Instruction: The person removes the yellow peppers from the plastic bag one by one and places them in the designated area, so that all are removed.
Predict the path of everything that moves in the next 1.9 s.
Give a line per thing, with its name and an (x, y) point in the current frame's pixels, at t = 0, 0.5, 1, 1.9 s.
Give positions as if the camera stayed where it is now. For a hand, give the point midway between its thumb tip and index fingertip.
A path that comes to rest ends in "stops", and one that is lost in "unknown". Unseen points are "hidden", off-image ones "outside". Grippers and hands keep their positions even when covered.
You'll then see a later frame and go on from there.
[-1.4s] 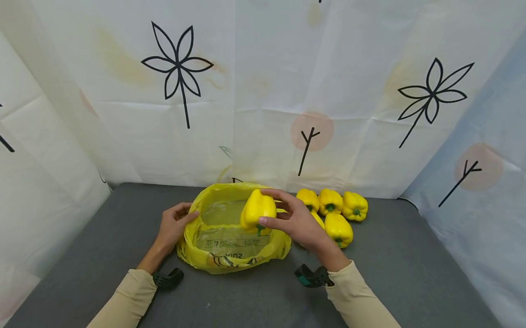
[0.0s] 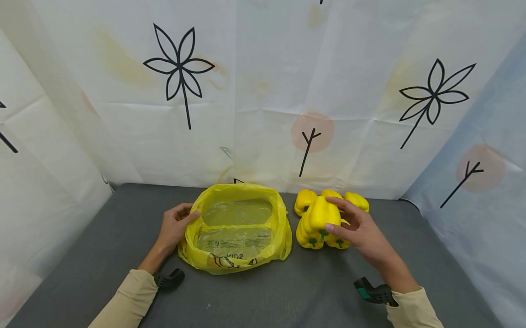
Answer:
yellow bell pepper: (321, 217) (347, 216) (371, 221) (367, 235)
right hand: (325, 212) (355, 210) (376, 213) (370, 227)

